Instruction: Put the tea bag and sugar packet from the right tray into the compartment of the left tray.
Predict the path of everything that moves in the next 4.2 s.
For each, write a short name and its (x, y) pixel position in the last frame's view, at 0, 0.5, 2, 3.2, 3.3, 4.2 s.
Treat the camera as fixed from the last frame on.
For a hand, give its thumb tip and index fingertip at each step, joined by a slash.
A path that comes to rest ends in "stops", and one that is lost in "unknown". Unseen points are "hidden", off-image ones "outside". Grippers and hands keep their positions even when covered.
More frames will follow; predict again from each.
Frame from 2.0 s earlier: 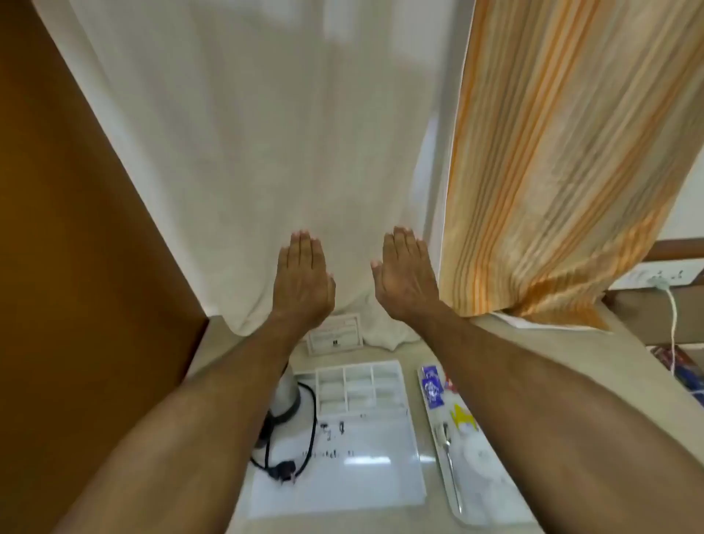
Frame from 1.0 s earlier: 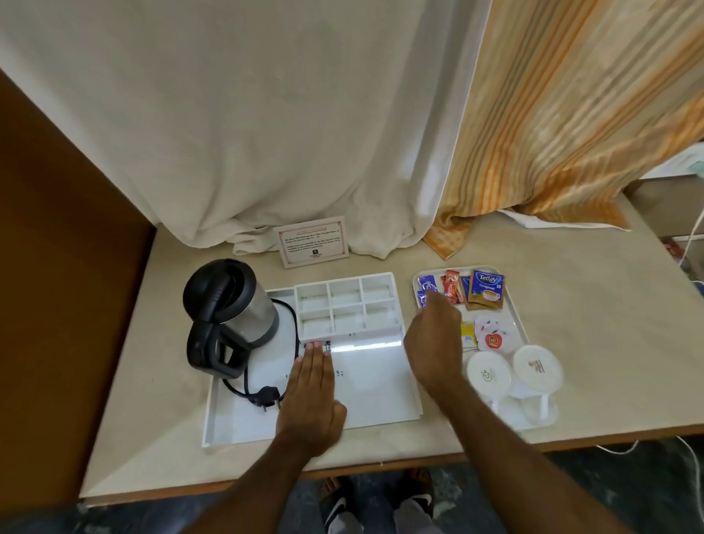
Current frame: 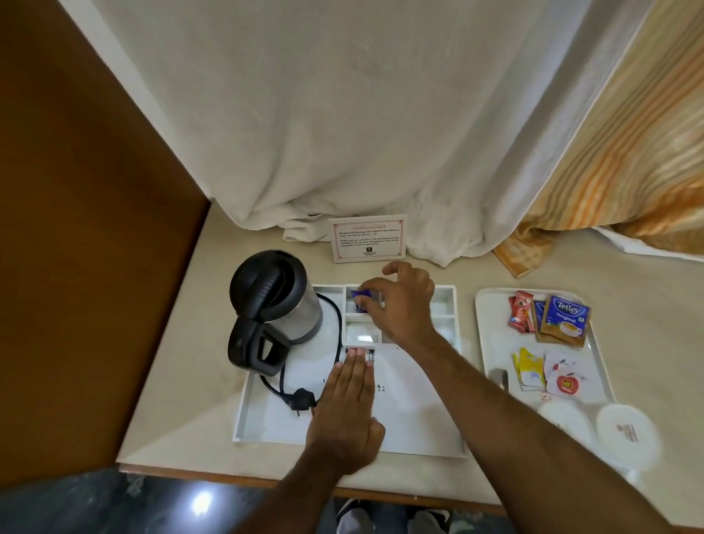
red coffee sachets: (520, 312) (520, 299) (395, 296) stops
blue Tetley tea bags: (562, 320) (562, 320) (546, 320) (433, 285) (432, 287) (427, 290)
right hand: (359, 298)/(365, 288) (528, 308)/(534, 307) (558, 325)/(562, 322) (434, 290)/(448, 282) (437, 302)/(448, 285) (438, 309)/(445, 296)

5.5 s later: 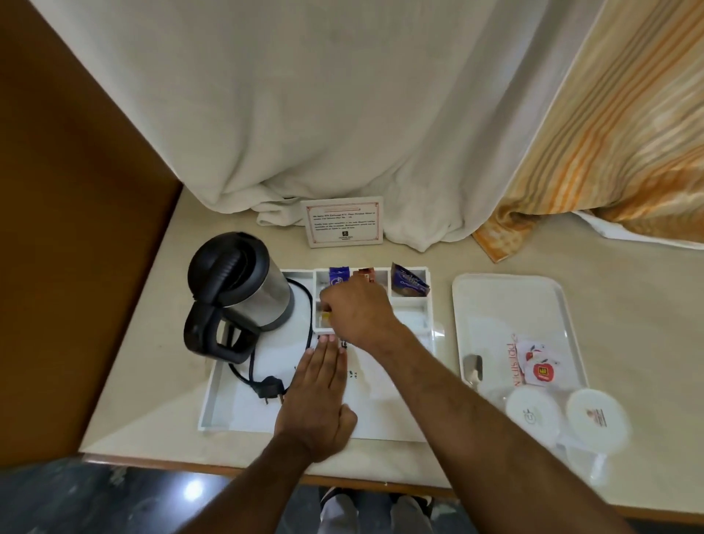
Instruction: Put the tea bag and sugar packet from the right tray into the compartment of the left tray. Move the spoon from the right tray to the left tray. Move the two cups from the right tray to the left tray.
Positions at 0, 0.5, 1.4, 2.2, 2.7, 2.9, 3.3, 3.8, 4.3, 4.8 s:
white and red sugar packets: (540, 364) (540, 364) (351, 316) (363, 314) (371, 313) stops
metal spoon: (473, 372) (473, 372) (473, 372) (473, 372) (473, 372) (479, 418) (447, 390) (419, 387) (418, 370) (418, 370)
white cup: (531, 415) (531, 415) (531, 415) (531, 415) (531, 415) (531, 415) (531, 415) (531, 415) (558, 433) (586, 451)
left hand: (346, 407)/(339, 345) (344, 407)/(339, 349) (342, 409)/(337, 349) (345, 406)/(339, 347) (347, 405)/(339, 347) (346, 405)/(338, 347) (346, 405)/(339, 348) (346, 405)/(339, 347) (351, 403)/(339, 347) (585, 449)/(539, 380)
right hand: (337, 308)/(329, 305) (509, 315)/(495, 290) (367, 310)/(360, 306) (365, 310)/(360, 304) (443, 302)/(438, 281) (476, 369)/(477, 352) (443, 343)/(438, 345) (419, 335)/(422, 340) (522, 396)/(530, 372) (560, 433)/(582, 408)

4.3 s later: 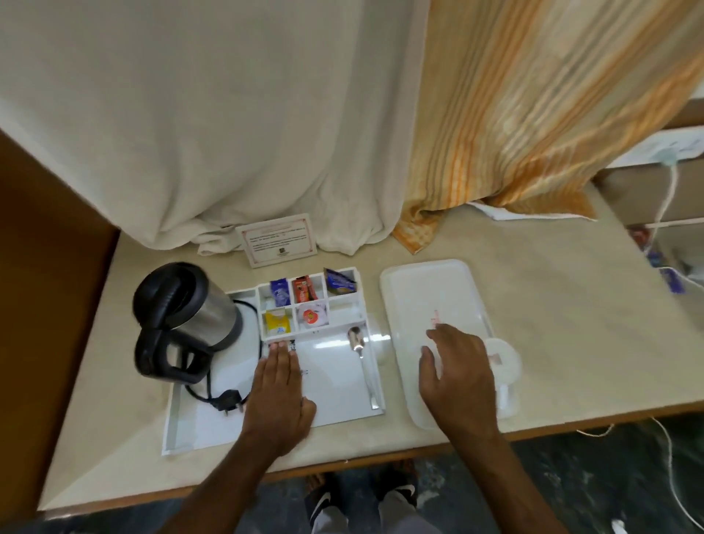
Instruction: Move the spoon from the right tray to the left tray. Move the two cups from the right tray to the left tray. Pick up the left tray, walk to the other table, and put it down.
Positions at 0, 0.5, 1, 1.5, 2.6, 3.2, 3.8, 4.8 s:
blue creamer sachets: (280, 292) (280, 292) (280, 292) (280, 292) (268, 298) (52, 463) outside outside
red coffee sachets: (304, 290) (304, 290) (304, 290) (304, 290) (294, 294) (93, 422) outside outside
blue Tetley tea bags: (340, 282) (340, 282) (340, 282) (340, 282) (339, 282) (154, 355) outside outside
yellow sachets: (277, 320) (277, 320) (277, 320) (277, 320) (268, 329) (88, 496) outside outside
white and red sugar packets: (312, 316) (312, 316) (312, 316) (312, 316) (304, 319) (131, 440) outside outside
metal spoon: (363, 363) (363, 363) (363, 363) (363, 363) (363, 356) (243, 399) outside outside
white cup: (448, 368) (491, 383) (282, 384) (242, 366) (248, 374) outside hidden hidden
white cup: (500, 363) (489, 362) (336, 360) (331, 365) (339, 373) (226, 451) outside outside
white compartment tray: (275, 359) (275, 359) (275, 359) (275, 359) (266, 371) outside outside outside
steel and black electric kettle: (185, 316) (185, 316) (185, 316) (185, 316) (173, 329) outside outside hidden
left hand: (305, 396)/(288, 351) (485, 383)/(447, 339) (311, 389)/(297, 359) (287, 393)/(249, 344) (173, 403)/(165, 404) outside outside unknown
right hand: (430, 351)/(433, 332) (468, 377)/(481, 353) (324, 392)/(332, 340) (320, 398)/(349, 321) (356, 332)/(361, 332) (222, 389)/(226, 376) outside outside

